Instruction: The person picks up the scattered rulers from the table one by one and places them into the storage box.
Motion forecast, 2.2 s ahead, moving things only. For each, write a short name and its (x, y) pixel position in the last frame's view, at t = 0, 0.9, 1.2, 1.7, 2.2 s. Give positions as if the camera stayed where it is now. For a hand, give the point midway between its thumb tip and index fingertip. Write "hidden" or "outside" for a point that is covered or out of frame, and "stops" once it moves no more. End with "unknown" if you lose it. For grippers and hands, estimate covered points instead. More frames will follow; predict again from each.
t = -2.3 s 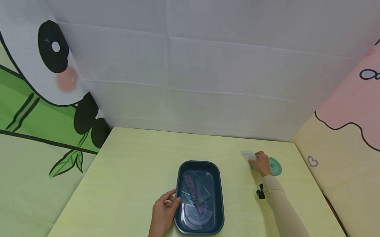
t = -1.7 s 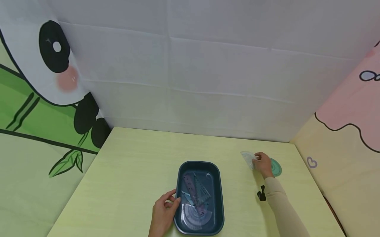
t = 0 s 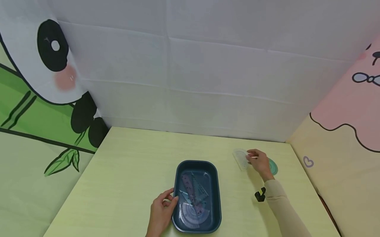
clear plastic protractor: (242, 158) (238, 153) (235, 152) (229, 153) (222, 158)
right hand: (241, 154) (238, 149) (235, 149) (229, 149) (221, 154)

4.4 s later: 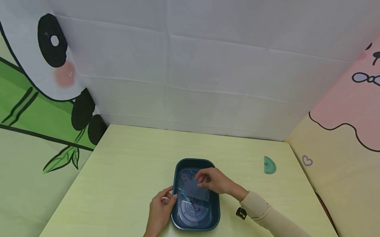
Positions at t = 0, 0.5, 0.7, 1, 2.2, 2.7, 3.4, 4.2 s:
clear plastic protractor: (196, 190) (194, 200) (194, 202) (195, 206) stops
right hand: (192, 182) (190, 192) (190, 195) (190, 198) (191, 198) (190, 193) (194, 185) (207, 176)

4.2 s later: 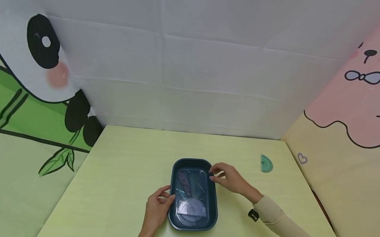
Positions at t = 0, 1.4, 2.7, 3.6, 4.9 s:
right hand: (205, 175) (232, 165) (249, 160) (256, 161) (265, 163)

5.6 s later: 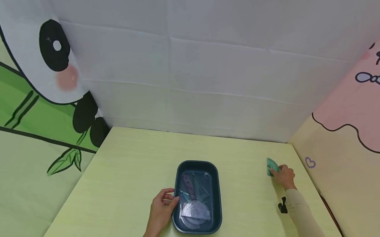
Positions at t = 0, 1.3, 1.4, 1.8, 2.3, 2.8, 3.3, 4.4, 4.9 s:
green plastic protractor: (273, 167) (269, 167) (269, 167) (268, 166) (264, 164) (259, 161) (255, 159) (241, 157) (235, 158)
right hand: (270, 168) (269, 166) (269, 166) (269, 165) (265, 163) (260, 159) (256, 156) (242, 153) (234, 154)

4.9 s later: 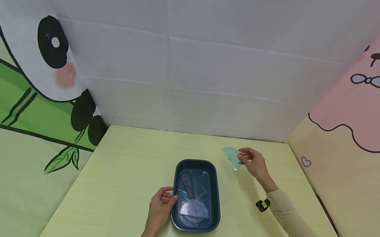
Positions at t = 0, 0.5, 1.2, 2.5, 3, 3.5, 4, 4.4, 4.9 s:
green plastic protractor: (233, 157) (224, 159) (215, 165) (201, 179) (199, 183) (198, 185) (197, 187) stops
right hand: (233, 153) (225, 155) (215, 160) (200, 172) (196, 176) (194, 180) (193, 182) stops

